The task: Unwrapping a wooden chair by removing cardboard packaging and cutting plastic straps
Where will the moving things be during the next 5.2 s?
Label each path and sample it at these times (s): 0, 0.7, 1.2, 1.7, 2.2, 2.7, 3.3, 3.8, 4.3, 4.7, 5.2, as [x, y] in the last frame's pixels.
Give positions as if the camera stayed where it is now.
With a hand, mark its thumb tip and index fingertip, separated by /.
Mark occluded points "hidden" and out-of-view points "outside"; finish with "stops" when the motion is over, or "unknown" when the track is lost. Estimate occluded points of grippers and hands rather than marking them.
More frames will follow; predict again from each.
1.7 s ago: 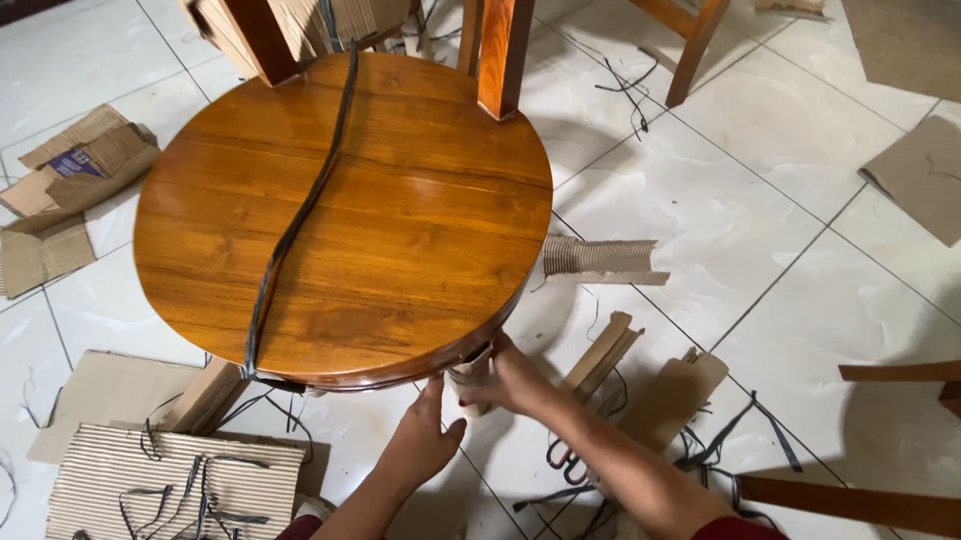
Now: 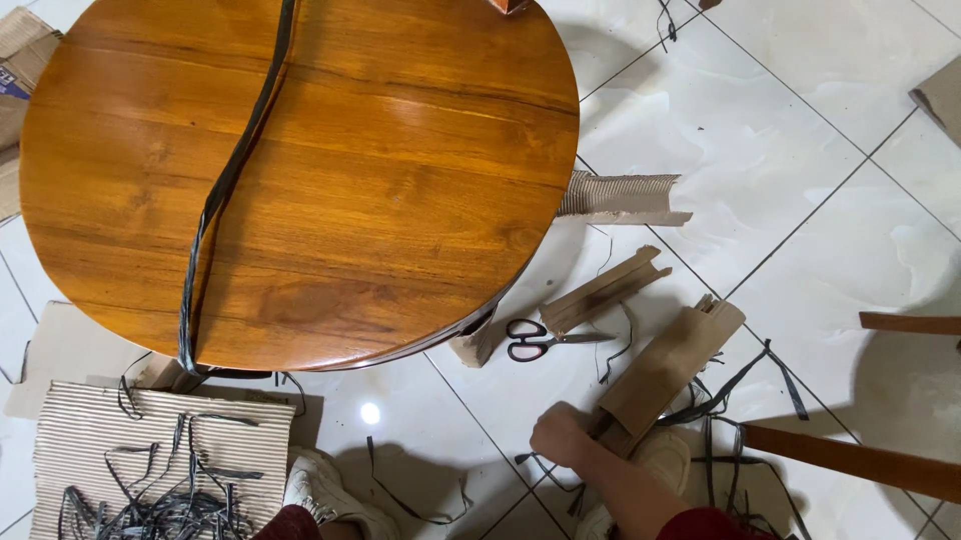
short black plastic strap: [413, 511] [413, 511] [378, 462] [470, 420] [497, 313] [485, 314] [485, 294] [429, 326] [419, 331] [432, 325] [462, 306]
right hand: [558, 447]/[559, 441] [511, 396]/[515, 397] [406, 502]/[379, 478] [456, 404]/[442, 390] [535, 277]/[543, 260] [492, 286]/[499, 271] [496, 288]/[511, 259] [441, 359]/[431, 364] [421, 369]/[400, 350] [442, 334]/[441, 323] [469, 301]/[469, 301]

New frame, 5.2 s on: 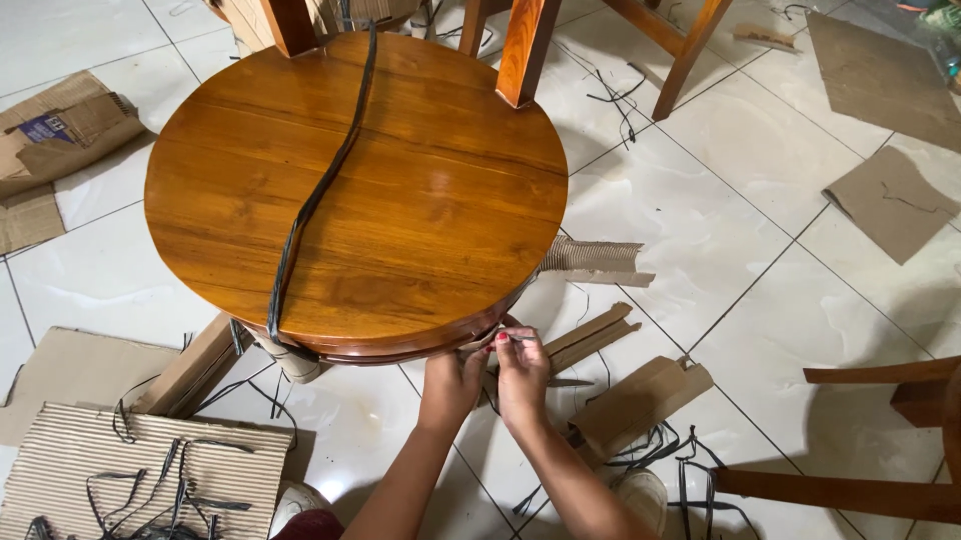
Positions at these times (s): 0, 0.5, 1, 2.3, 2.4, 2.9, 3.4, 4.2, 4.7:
short black plastic strap: [490, 343] [505, 336] [510, 342] [502, 359] [503, 357] [482, 379] [494, 363] [494, 370] [488, 371]
left hand: [488, 358]/[478, 345] [487, 373]/[496, 352] [497, 353]/[485, 339] [478, 359]/[484, 351] [481, 356]/[482, 353] [494, 374]/[500, 355] [471, 360]/[475, 364] [440, 333]/[424, 315] [438, 350]/[426, 336]
right hand: [502, 335]/[502, 335] [509, 331]/[507, 333] [535, 338]/[529, 341] [514, 377]/[517, 363] [520, 373]/[520, 364] [463, 413]/[452, 419] [528, 360]/[518, 356] [519, 328]/[501, 313] [509, 359]/[501, 357]

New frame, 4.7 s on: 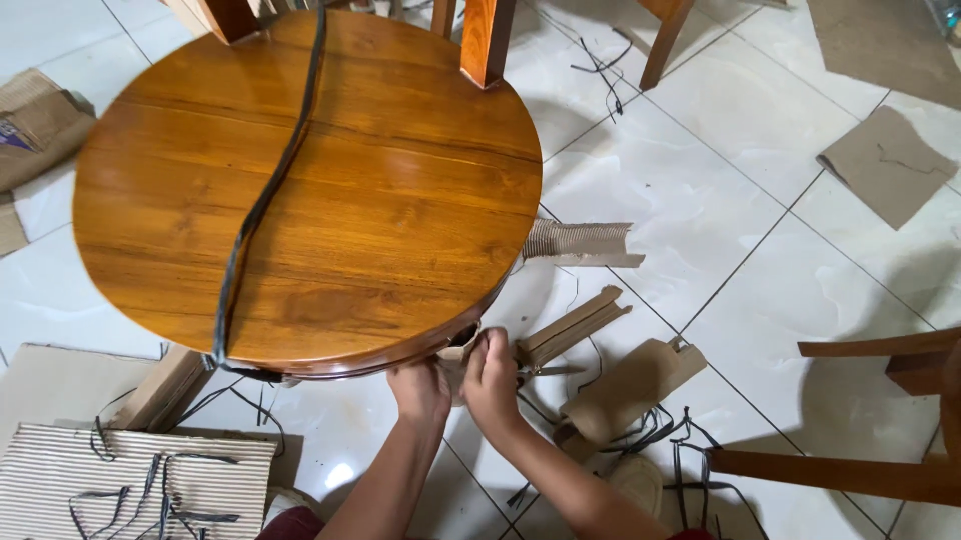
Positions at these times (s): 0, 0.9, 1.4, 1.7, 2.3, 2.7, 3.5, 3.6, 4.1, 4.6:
short black plastic strap: [463, 357] [451, 358] [440, 367] [435, 357] [436, 351] [442, 353] [449, 346] [449, 348] [437, 344] [435, 344]
left hand: [411, 338]/[398, 324] [453, 355]/[453, 348] [449, 375]/[460, 364] [441, 364]/[446, 349] [435, 363]/[436, 350] [438, 355]/[425, 358] [443, 352]/[452, 357] [434, 353]/[446, 360] [418, 335]/[414, 327] [419, 328]/[420, 314]
right hand: [482, 344]/[474, 342] [438, 383]/[436, 395] [442, 376]/[439, 379] [444, 364]/[438, 362] [451, 359]/[447, 360] [446, 372]/[445, 369] [463, 364]/[449, 365] [463, 365]/[451, 367] [460, 366]/[441, 365] [477, 355]/[447, 365]

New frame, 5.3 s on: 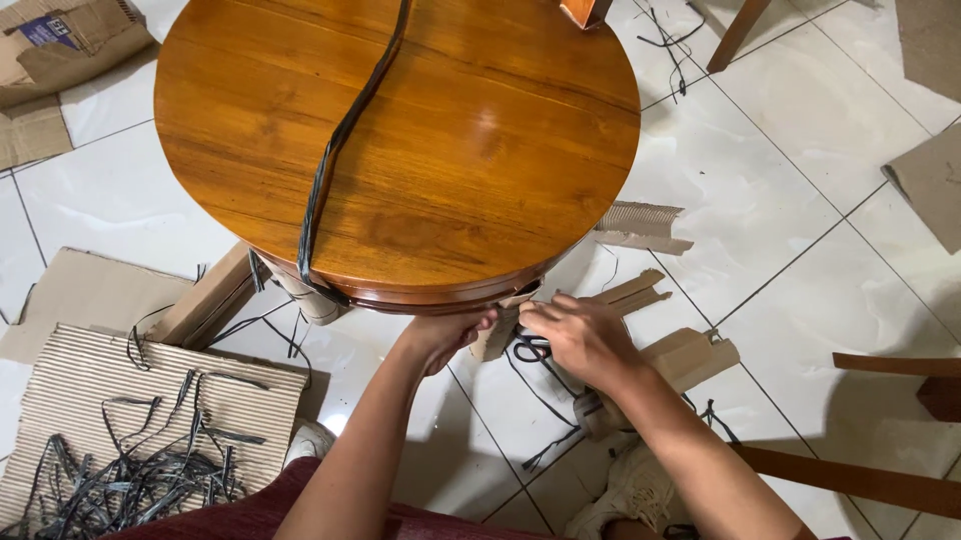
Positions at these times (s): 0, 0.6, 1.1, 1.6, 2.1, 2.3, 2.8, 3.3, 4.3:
right hand: [550, 317]/[518, 317] [525, 327]/[516, 329] [532, 320]/[523, 336] [507, 331]/[513, 323] [509, 329]/[507, 320] [509, 327]/[505, 318] [510, 324]/[510, 311] [516, 321]/[532, 318] [538, 308]/[553, 311]

